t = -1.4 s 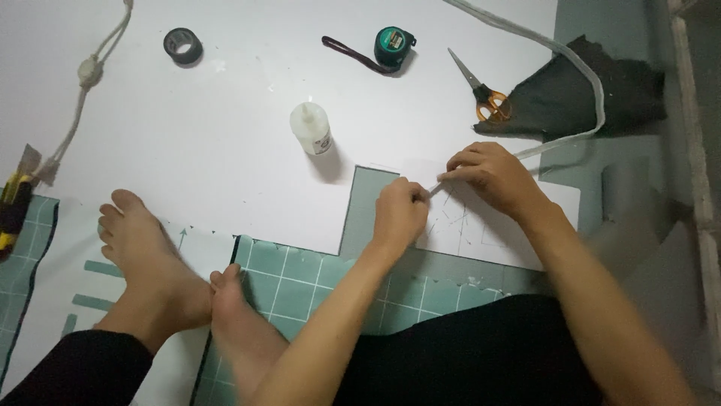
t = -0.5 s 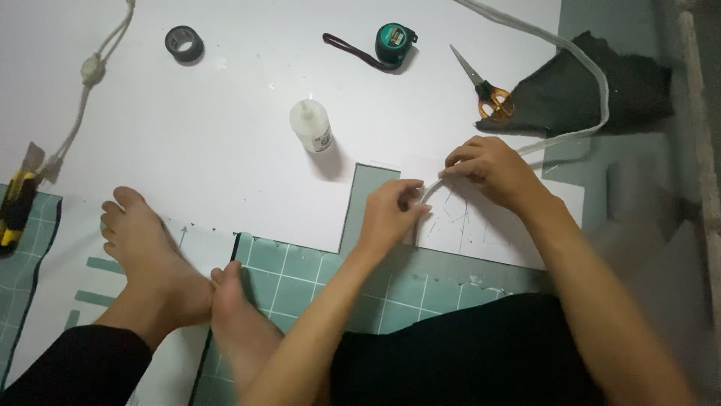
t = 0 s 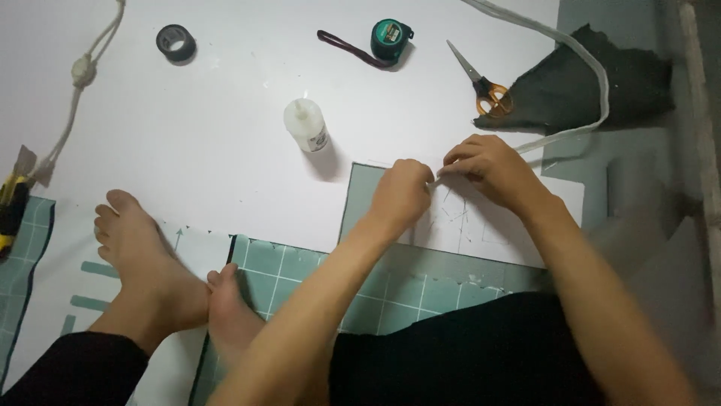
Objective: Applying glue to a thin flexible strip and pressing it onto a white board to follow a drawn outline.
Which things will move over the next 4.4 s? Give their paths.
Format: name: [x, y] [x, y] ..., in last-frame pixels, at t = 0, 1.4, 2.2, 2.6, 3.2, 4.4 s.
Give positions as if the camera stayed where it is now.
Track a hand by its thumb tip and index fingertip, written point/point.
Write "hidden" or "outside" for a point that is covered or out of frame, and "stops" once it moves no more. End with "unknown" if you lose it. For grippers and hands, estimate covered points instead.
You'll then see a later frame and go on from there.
thin translucent white flexible strip: [603, 117] [592, 107] [566, 87] [569, 73] [539, 59] [514, 42]
white plastic glue bottle: [306, 125] [306, 125] [306, 125] [306, 125] [306, 125] [360, 97]
right hand: [458, 169]/[442, 171] [463, 160]/[447, 159] [441, 152]/[441, 154] [443, 144]/[438, 150] [442, 156]/[433, 107] [345, 127]/[355, 70]

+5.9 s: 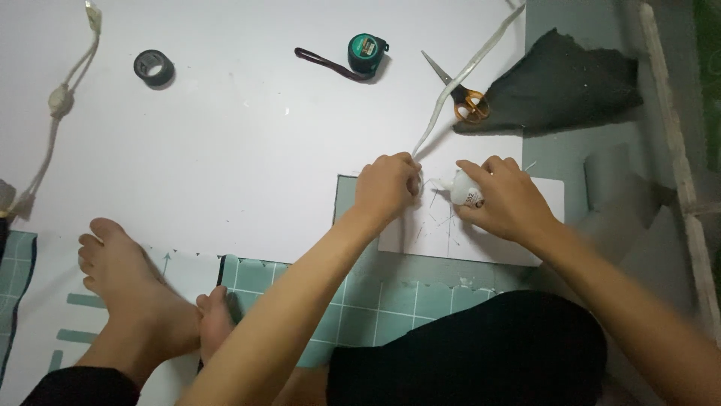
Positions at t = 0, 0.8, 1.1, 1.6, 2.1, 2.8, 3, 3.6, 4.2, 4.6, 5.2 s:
thin translucent white flexible strip: [474, 62] [477, 62] [473, 67] [469, 69] [471, 72] [470, 70] [471, 72] [486, 70] [539, 83] [580, 116] [587, 118]
white plastic glue bottle: [467, 191] [467, 192] [492, 169] [575, 143] [558, 145] [568, 145] stops
left hand: [408, 196]/[415, 194] [411, 198]/[418, 191] [410, 199]/[415, 192] [408, 206]/[409, 204] [407, 204]/[410, 203] [408, 208]/[411, 205] [407, 211]/[410, 207] [412, 212]/[413, 210] [416, 209]/[418, 198] [411, 207]/[416, 197] [419, 205]/[424, 207]
right hand: [462, 209]/[461, 166] [463, 210]/[461, 168] [478, 183]/[490, 146] [554, 146]/[589, 134] [532, 166]/[618, 137] [462, 162]/[455, 148] [456, 175]/[455, 164] [433, 160]/[417, 151] [441, 163]/[439, 169] [451, 176]/[444, 175] [446, 182]/[440, 180]

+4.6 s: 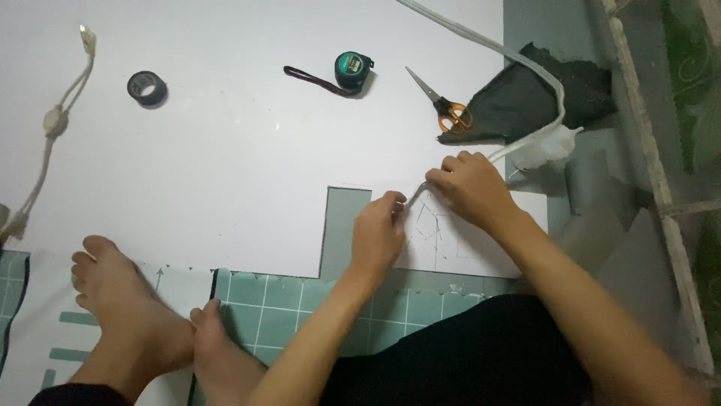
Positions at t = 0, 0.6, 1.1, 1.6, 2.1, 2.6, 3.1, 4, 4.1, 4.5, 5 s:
left hand: [399, 212]/[404, 202] [407, 210]/[412, 211] [407, 205]/[410, 207] [408, 210]/[411, 212] [409, 209]/[411, 212] [409, 212]/[412, 214] [410, 212]/[412, 215] [412, 213]/[412, 216] [413, 212]/[413, 216] [410, 206]/[409, 214] [411, 213]/[396, 196]
right hand: [438, 180]/[431, 180] [433, 186]/[427, 184] [431, 189]/[428, 188] [445, 200]/[433, 158] [442, 192]/[458, 139] [469, 173]/[512, 126] [444, 160]/[447, 140] [423, 181]/[428, 153] [424, 178]/[426, 153] [432, 175]/[447, 161] [432, 175]/[437, 161]

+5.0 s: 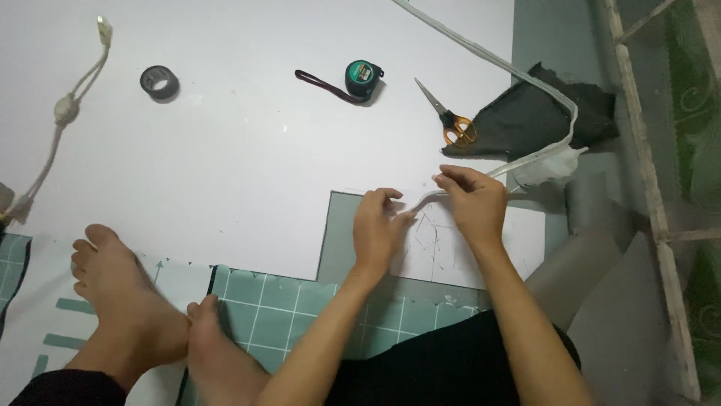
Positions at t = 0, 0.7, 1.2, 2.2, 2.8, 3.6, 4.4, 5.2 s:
right hand: [437, 180]/[442, 167] [419, 188]/[415, 171] [436, 173]/[434, 156] [433, 177]/[432, 145] [424, 187]/[435, 149] [434, 163]/[441, 152] [413, 180]/[415, 167] [430, 156]/[436, 171]

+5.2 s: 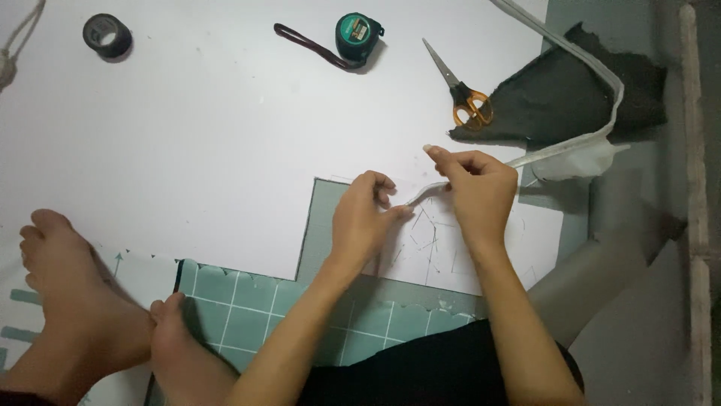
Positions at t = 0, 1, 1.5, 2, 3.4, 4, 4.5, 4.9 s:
right hand: [433, 145]/[439, 162] [406, 182]/[451, 143] [414, 169]/[455, 150] [423, 146]/[442, 157] [583, 255]/[575, 270] [539, 155]/[460, 130] [464, 166]/[465, 163] [447, 202]/[418, 191]

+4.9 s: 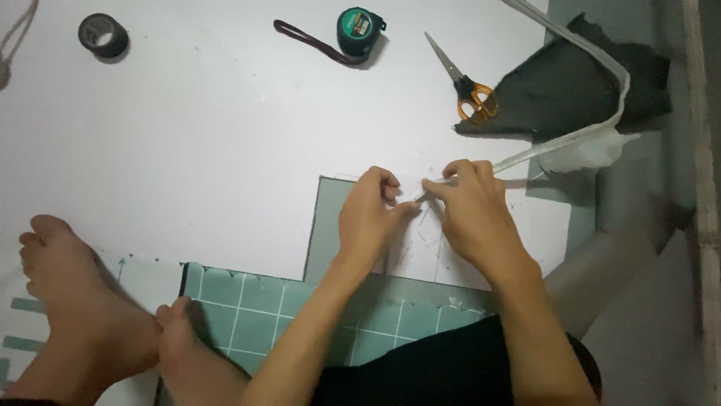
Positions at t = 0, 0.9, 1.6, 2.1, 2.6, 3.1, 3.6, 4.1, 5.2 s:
right hand: [451, 202]/[421, 191] [441, 211]/[423, 195] [460, 204]/[426, 187] [449, 201]/[419, 186] [454, 193]/[423, 185] [467, 165]/[482, 152] [498, 136]/[484, 136] [499, 146]/[475, 137] [485, 160]/[480, 134]

